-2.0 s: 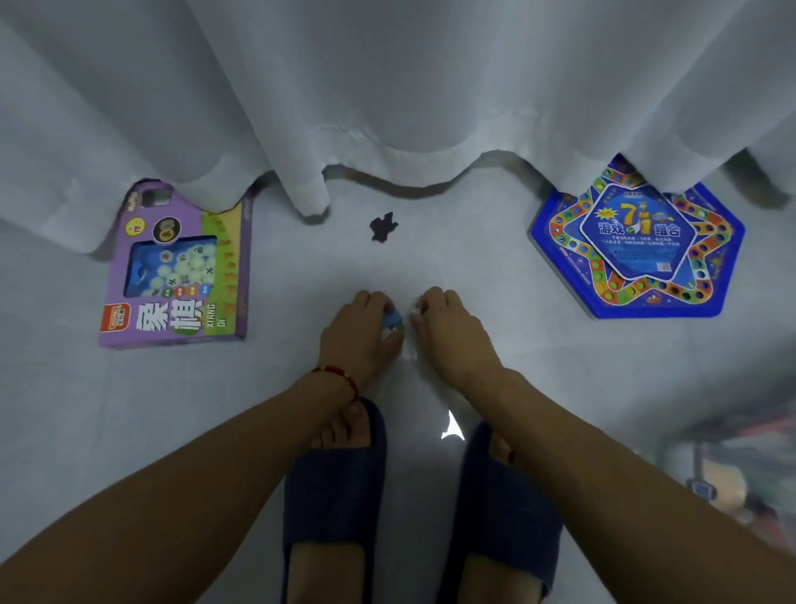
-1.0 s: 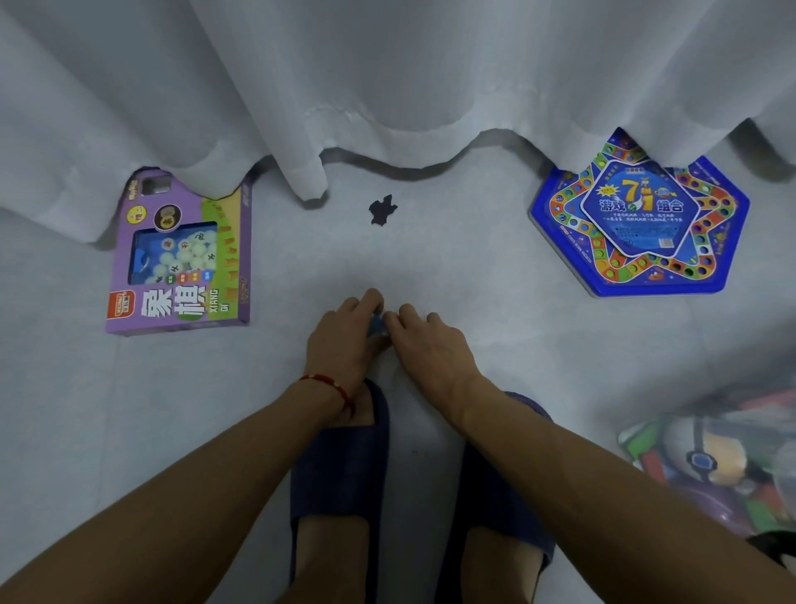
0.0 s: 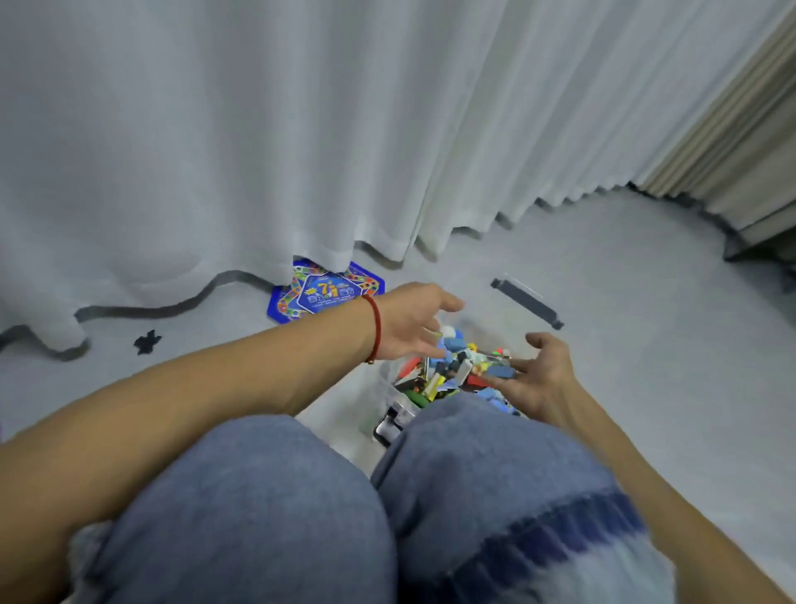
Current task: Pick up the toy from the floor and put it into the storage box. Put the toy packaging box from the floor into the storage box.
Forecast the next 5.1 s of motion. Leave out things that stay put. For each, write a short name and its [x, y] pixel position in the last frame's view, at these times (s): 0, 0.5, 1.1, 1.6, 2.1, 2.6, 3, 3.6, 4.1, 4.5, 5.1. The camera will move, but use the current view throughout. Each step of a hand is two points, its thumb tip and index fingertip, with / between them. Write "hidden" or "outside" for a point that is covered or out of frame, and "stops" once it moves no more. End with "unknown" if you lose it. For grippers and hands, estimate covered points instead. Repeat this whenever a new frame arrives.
purple Chinese chess box: outside outside outside outside outside outside outside [162, 346] [494, 322] [479, 399] [468, 401]
left hand: [459, 305]/[453, 307] [282, 321]/[289, 318] [157, 403]/[126, 370] [178, 391]/[167, 377] [276, 361]/[286, 353] [39, 465]/[23, 458] outside [231, 405]/[198, 349] [415, 327]/[429, 276] [359, 329]/[356, 316] [336, 337]/[316, 338]
right hand: [517, 336]/[496, 355] [359, 313]/[347, 320] [155, 357]/[143, 333] [208, 389]/[210, 373] [440, 347]/[441, 337] [265, 398]/[257, 369] [101, 450]/[83, 437] [218, 362]/[222, 363] [545, 328]/[539, 323] [502, 400]/[493, 379] [438, 345]/[417, 318]

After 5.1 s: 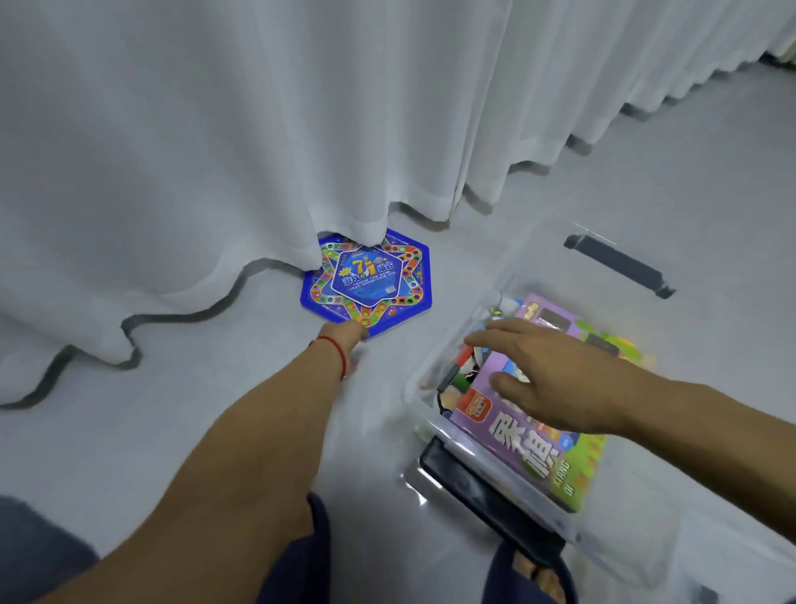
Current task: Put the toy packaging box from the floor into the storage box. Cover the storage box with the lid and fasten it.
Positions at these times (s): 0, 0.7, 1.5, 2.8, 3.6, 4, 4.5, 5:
blue hexagonal board game box: [367, 279] [372, 263] [576, 289] [601, 398] [512, 444] stops
clear plastic storage box: [553, 392] [553, 392] [553, 392] [553, 392] [553, 392] [553, 392] [527, 397] [513, 415]
clear lid with black handle: [709, 573] [709, 573] [709, 573] outside [594, 358] [585, 365] [551, 360] [539, 377]
left hand: [372, 333]/[352, 333] [375, 286]/[366, 296] [548, 357]/[535, 354] [590, 459]/[584, 395] [479, 309]/[488, 307] [481, 360]/[477, 305] [452, 310]/[468, 274] [433, 325]/[443, 282]
right hand: [492, 363]/[462, 324] [485, 323]/[464, 300] [676, 329]/[686, 334] outside [663, 313]/[664, 303] [684, 346]/[729, 328] [677, 400]/[696, 407] [680, 408]/[677, 429]

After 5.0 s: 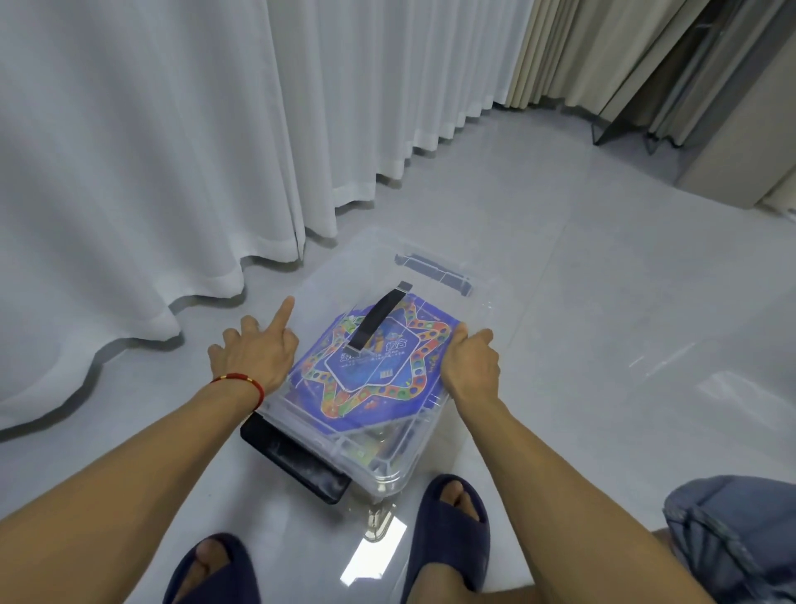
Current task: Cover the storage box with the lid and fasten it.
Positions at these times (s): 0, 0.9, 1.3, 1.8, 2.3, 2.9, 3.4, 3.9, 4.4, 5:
blue hexagonal board game box: [373, 359] [373, 359] [373, 359] [373, 359] [373, 359] [373, 359] [261, 388] hidden hidden hidden
clear plastic storage box: [371, 377] [341, 398] [344, 390] [344, 369] [341, 381] [338, 384] [281, 434] hidden hidden hidden
clear lid with black handle: [376, 339] [343, 364] [345, 356] [348, 336] [343, 345] [338, 348] [265, 360] hidden hidden hidden
left hand: [283, 327]/[282, 293] [397, 351]/[379, 312] [393, 360]/[383, 316] [374, 356]/[384, 317] [238, 344]/[180, 336] [225, 347]/[196, 361] [142, 318]/[134, 345] unknown
right hand: [459, 322]/[469, 339] [435, 393]/[446, 416] [436, 289]/[458, 295] [468, 325]/[479, 332] [468, 329]/[480, 316] [471, 331]/[483, 322] [416, 281]/[437, 307] outside unknown

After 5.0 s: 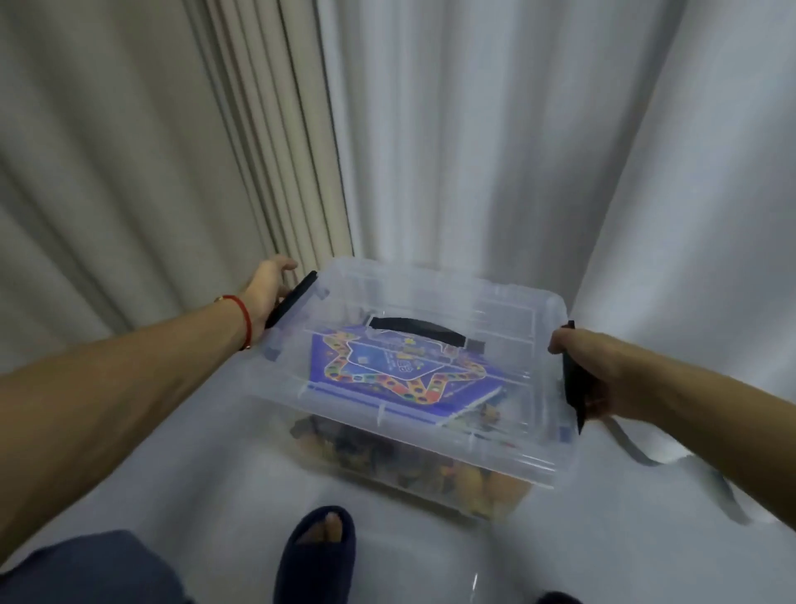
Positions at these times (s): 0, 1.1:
blue hexagonal board game box: [404, 369] [291, 297]
clear plastic storage box: [410, 411] [306, 310]
clear lid with black handle: [417, 346] [302, 286]
left hand: [300, 265]/[312, 300] [296, 295]/[288, 275]
right hand: [548, 352]/[553, 366] [367, 305]/[371, 315]

